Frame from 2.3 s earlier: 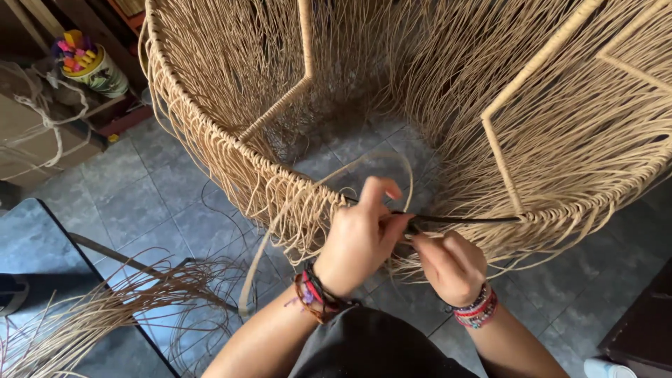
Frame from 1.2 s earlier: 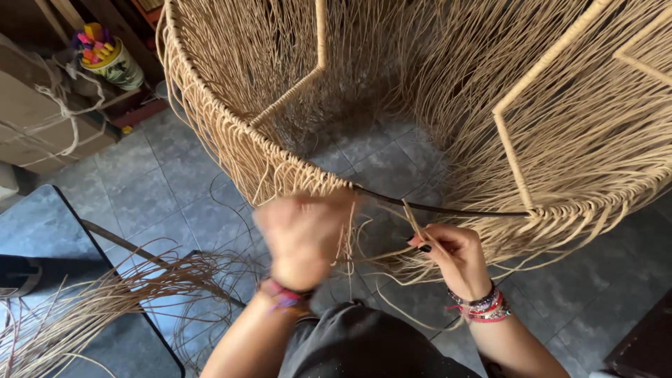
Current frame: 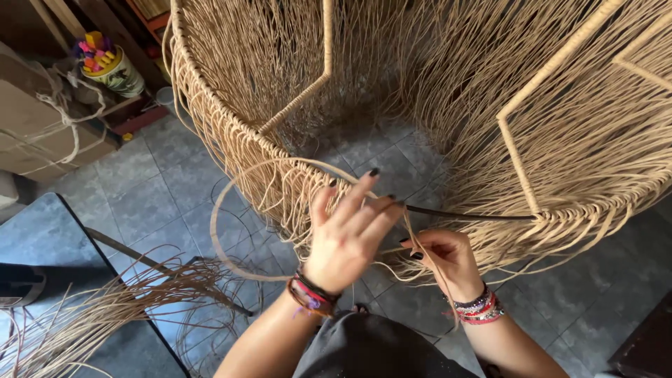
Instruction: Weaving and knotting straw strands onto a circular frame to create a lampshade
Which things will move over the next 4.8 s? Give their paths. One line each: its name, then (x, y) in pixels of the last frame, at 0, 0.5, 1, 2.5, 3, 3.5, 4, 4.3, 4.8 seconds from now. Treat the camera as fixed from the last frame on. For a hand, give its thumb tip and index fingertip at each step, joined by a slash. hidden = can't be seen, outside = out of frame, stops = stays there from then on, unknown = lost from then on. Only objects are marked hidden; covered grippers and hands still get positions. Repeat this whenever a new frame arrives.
long tan straw strand: (406, 218) (406, 220) (403, 224) (406, 207) (397, 201) (401, 216) (394, 225) (384, 219) (370, 205)
left hand: (394, 216)/(400, 209) (340, 222)/(340, 217) (369, 233)/(367, 218) (392, 167)/(406, 166) (380, 155)/(397, 166) (363, 248)/(380, 240) (363, 232)/(373, 257) (351, 230)/(369, 249) (347, 257)/(376, 225)
right hand: (407, 253)/(407, 247) (408, 251)/(407, 241) (403, 250)/(399, 239) (411, 247)/(407, 242) (404, 248)/(398, 242) (404, 248)/(388, 252) (419, 228)/(421, 214) (412, 224)/(414, 216) (401, 238)/(392, 227)

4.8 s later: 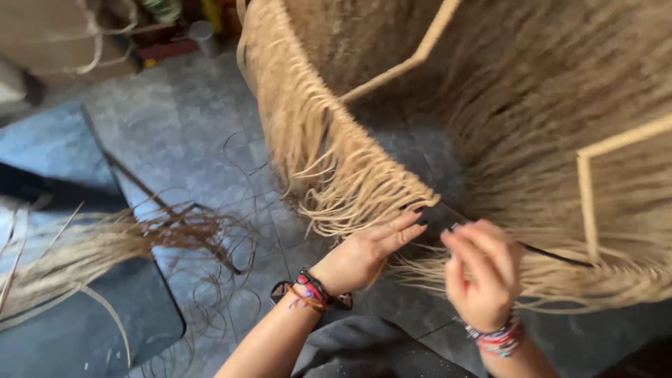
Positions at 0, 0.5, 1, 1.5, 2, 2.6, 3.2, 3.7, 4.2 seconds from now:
long tan straw strand: hidden hidden outside (23, 274) (49, 301) (77, 274) (80, 278) (73, 295) (150, 286)
left hand: (380, 250)/(423, 227) (126, 287)/(132, 270) outside outside/(31, 320) (49, 306)/(97, 299) (99, 273)/(109, 276) outside/(1, 288) outside (115, 303)/(141, 320)
right hand: (457, 249)/(449, 235) (188, 311)/(164, 302) (47, 313)/(20, 313) (19, 293)/(17, 291) (15, 335)/(29, 329) (64, 307)/(60, 280) (163, 282)/(161, 280) (161, 302)/(146, 294) (220, 301)/(212, 289)

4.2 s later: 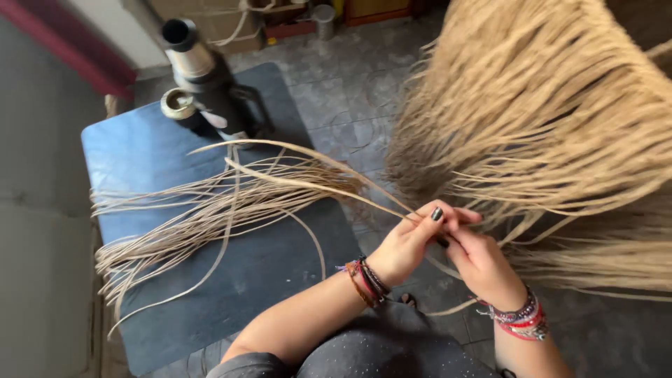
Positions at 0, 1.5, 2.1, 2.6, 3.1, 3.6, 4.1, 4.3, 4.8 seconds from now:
long tan straw strand: (412, 214) outside (657, 285) outside (665, 296) (662, 284) (641, 281) (645, 285) (656, 272)
left hand: (441, 214)/(453, 232) outside outside/(619, 306) (620, 241)/(617, 234) (576, 254)/(583, 262) (586, 252)/(584, 251) (565, 248)/(556, 247) (654, 300)/outside (641, 284)/outside
right hand: (447, 241)/(434, 231) outside/(650, 335) outside outside outside outside outside (650, 297)/(645, 299) (671, 288)/(662, 288)

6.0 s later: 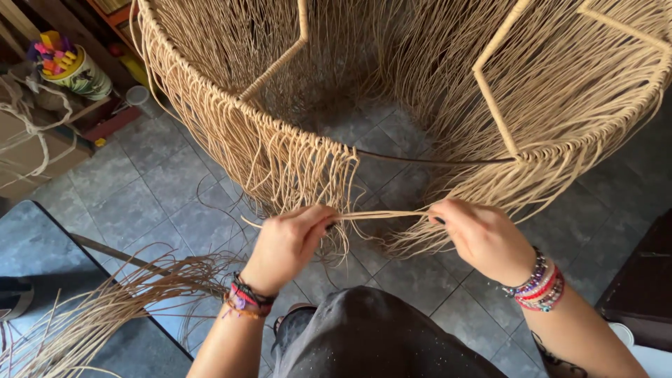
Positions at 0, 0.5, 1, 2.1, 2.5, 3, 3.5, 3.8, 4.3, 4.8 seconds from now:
long tan straw strand: (383, 214) (381, 144) (406, 182) (403, 180) (405, 178) (403, 189) (402, 190) (400, 193) (397, 187) (394, 187)
left hand: (332, 222)/(339, 213) (381, 213)/(388, 196) (390, 211)/(395, 215) (405, 197)/(403, 186) (401, 197)/(407, 196) (386, 213)/(405, 195) (398, 246)/(403, 257) (403, 249)/(402, 251) (397, 238)/(396, 243) (400, 231)/(392, 233)
right hand: (450, 221)/(433, 216) (412, 148)/(408, 145) (427, 212)/(419, 197) (417, 202)/(409, 210) (429, 196)/(414, 202) (413, 199)/(410, 193) (410, 197)/(408, 190) (408, 199)/(405, 191) (404, 197)/(401, 189) (402, 197)/(400, 187)

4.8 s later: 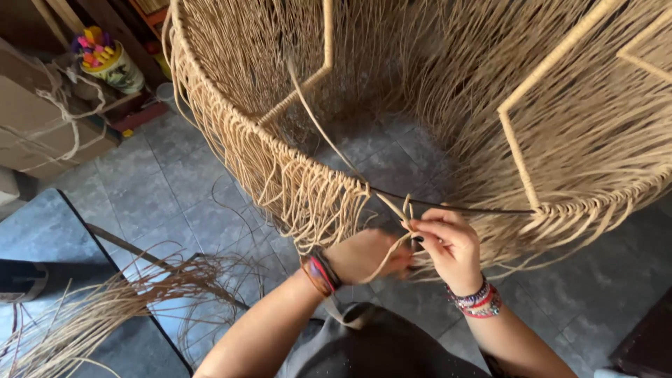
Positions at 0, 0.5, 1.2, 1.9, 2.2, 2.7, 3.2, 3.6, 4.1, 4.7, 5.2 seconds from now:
long tan straw strand: (406, 219) (404, 218) (404, 217) (387, 246) (406, 206) (397, 200) (398, 209) (394, 220) (407, 210) (391, 210) (363, 188)
left hand: (409, 266)/(400, 267) (409, 268)/(404, 271) (409, 258)/(402, 258) (410, 230)/(411, 199) (408, 175)/(398, 181) (394, 148)/(384, 160) (349, 136)/(369, 182) (360, 185)/(383, 219) (348, 218)/(365, 250) (342, 224)/(356, 256) (368, 222)/(372, 221)
right hand: (414, 231)/(413, 220) (414, 228)/(411, 221) (413, 227)/(411, 219) (416, 236)/(400, 228) (413, 234)/(412, 230) (403, 238)/(399, 232) (405, 228)/(416, 258) (395, 238)/(397, 259) (407, 263)/(412, 267) (408, 212)/(408, 208) (383, 192)/(411, 200)

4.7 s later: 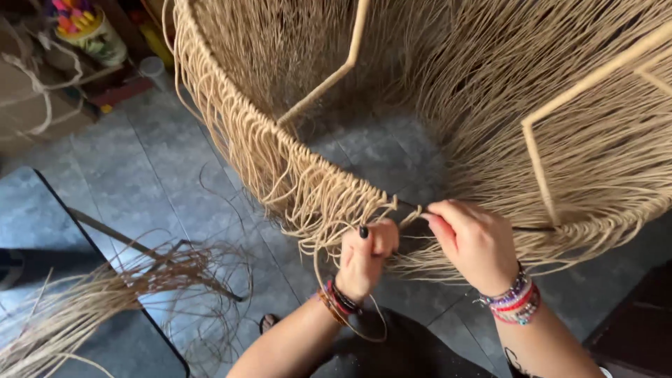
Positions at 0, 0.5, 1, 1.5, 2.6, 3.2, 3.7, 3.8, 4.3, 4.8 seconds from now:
long tan straw strand: (414, 215) (382, 190) (371, 196) hidden hidden hidden hidden hidden hidden hidden
long tan straw strand: hidden hidden hidden hidden outside outside (38, 370) outside outside (32, 366)
left hand: (364, 228)/(375, 260) (387, 225)/(389, 224) (347, 256)/(369, 224) (154, 295)/(165, 274) outside (34, 372)/(37, 373) (99, 365)/(82, 339) outside outside outside
right hand: (427, 217)/(427, 213) (404, 195)/(431, 204) (391, 178)/(392, 168) (239, 311)/(205, 309) (60, 364)/(42, 366) (62, 372)/(56, 370) (28, 373)/outside (57, 365)/(73, 371) (58, 354)/(84, 360) (120, 342)/(141, 351)

